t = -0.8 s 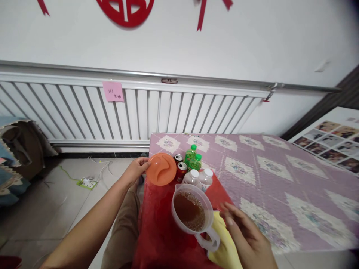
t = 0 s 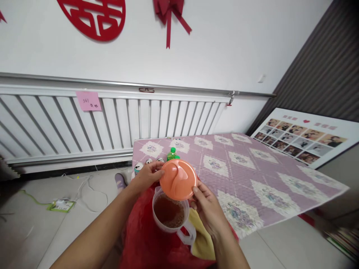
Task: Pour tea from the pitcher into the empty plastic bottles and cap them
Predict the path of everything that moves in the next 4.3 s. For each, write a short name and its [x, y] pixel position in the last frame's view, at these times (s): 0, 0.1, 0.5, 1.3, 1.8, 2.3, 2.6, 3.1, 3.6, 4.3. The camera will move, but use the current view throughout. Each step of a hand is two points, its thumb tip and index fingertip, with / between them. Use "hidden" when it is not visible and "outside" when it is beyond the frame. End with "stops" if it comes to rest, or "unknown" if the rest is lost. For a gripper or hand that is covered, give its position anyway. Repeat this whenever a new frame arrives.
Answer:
orange pitcher lid: [178, 179] [179, 179] [179, 177] [170, 184] [181, 182] [170, 189] [164, 193] [162, 203] [162, 204] [157, 203]
clear plastic pitcher: [171, 212] [171, 212] [171, 212] [171, 212] [168, 210] [170, 209] [164, 209] [159, 215] [158, 216] [160, 217]
left hand: [168, 170]/[168, 166] [170, 173]/[169, 169] [169, 182]/[168, 173] [171, 204]/[165, 187] [162, 223]/[152, 183] [161, 222]/[155, 186] [163, 222]/[155, 186] [163, 230]/[154, 185] [163, 229]/[154, 185] [159, 215]/[155, 187]
right hand: [191, 184]/[187, 180] [192, 181]/[191, 175] [190, 180]/[194, 170] [173, 183]/[179, 175] [184, 177]/[177, 177] unknown

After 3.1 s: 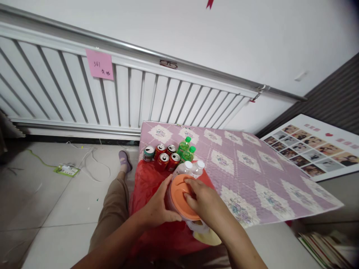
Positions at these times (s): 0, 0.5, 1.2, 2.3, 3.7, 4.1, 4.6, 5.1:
left hand: [183, 222]/[172, 175] [183, 221]/[172, 175] [179, 206]/[174, 177] [181, 230]/[168, 175] [181, 225]/[172, 177] stops
right hand: [188, 192]/[182, 180] [187, 193]/[183, 181] [183, 193]/[177, 184] [190, 215]/[177, 183] unknown

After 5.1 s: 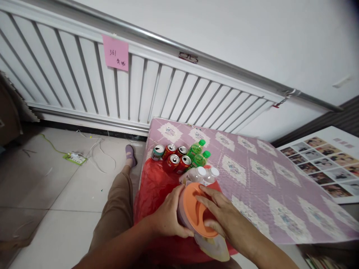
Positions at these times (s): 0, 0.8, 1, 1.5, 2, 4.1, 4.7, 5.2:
orange pitcher lid: [199, 209] [199, 210] [196, 209] [206, 214] [202, 211] [206, 212] [201, 209] [199, 207]
clear plastic pitcher: [186, 217] [186, 218] [185, 217] [203, 234] [203, 231] [202, 235] [200, 229] [198, 227]
left hand: [193, 240]/[184, 184] [192, 240]/[182, 185] [192, 242]/[182, 183] [195, 213]/[189, 178] [185, 202]/[181, 180] [198, 160]/[196, 167] [195, 219]/[177, 178] [191, 217]/[177, 179]
right hand: [205, 219]/[194, 198] [200, 213]/[196, 201] [200, 214]/[197, 198] [225, 232]/[228, 214] [224, 225]/[213, 208] [248, 181]/[233, 178] [221, 216]/[213, 209] [220, 220]/[211, 217]

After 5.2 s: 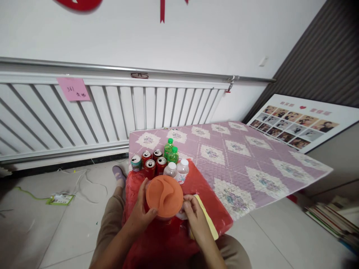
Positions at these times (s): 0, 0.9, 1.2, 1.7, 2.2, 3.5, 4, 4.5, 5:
yellow cloth: [208, 220] [194, 207] [196, 208] [215, 208] [215, 209] [221, 209] [206, 203] [210, 217] [210, 217]
left hand: [157, 206]/[145, 179] [146, 219]/[146, 201] [145, 224]/[149, 204] [145, 223]/[149, 202] [145, 222]/[149, 203] [146, 221]/[149, 204] [145, 221]/[149, 204] [149, 230]/[146, 201] [151, 232]/[146, 203]
right hand: [184, 200]/[181, 201] [190, 219]/[195, 205] [196, 219]/[198, 204] [217, 216]/[219, 200] [210, 226]/[209, 219] [222, 211]/[222, 203] [208, 211]/[208, 201] [185, 206]/[185, 208] [179, 202]/[185, 214]

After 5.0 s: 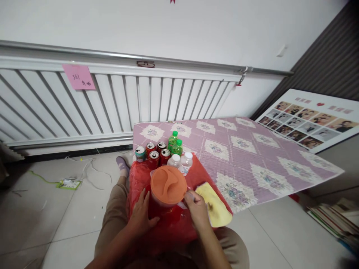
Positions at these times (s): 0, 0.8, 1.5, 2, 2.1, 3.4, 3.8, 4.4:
orange pitcher lid: [169, 185] [210, 175] [202, 173] [199, 174] stops
clear plastic pitcher: [168, 201] [201, 188] [195, 186] [193, 186] [192, 185] stops
clear bottle with white cap: [174, 162] [174, 162] [174, 162] [174, 162] [174, 162] hidden [158, 180] [161, 198]
red tray with gold heart: [163, 214] [165, 204] [158, 208] stops
left hand: [154, 218]/[149, 192] [152, 214]/[148, 194] [142, 215]/[141, 195] stops
right hand: [183, 192]/[189, 203] [230, 190]/[232, 206] [218, 186]/[218, 197] [213, 186]/[211, 196] [212, 185]/[210, 196] [235, 218]/[234, 214] [204, 218]/[202, 216] [160, 195]/[164, 182]

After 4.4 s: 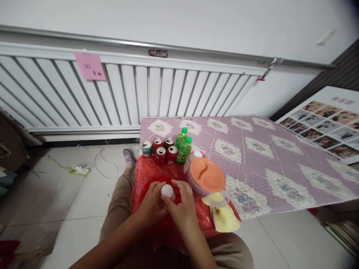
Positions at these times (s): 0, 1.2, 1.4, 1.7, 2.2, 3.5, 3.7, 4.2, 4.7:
left hand: [168, 203]/[167, 184] [167, 202]/[167, 183] [166, 204]/[165, 180] [146, 179]/[151, 186] [159, 161]/[157, 180] [166, 216]/[163, 176] [173, 206]/[169, 183] [171, 201]/[171, 188] unknown
right hand: [165, 195]/[170, 181] [165, 193]/[167, 184] [169, 194]/[171, 186] [206, 190]/[196, 205] [209, 176]/[200, 190] [167, 193]/[175, 178] [163, 193]/[169, 188] [169, 198]/[163, 185] [166, 197]/[164, 180]

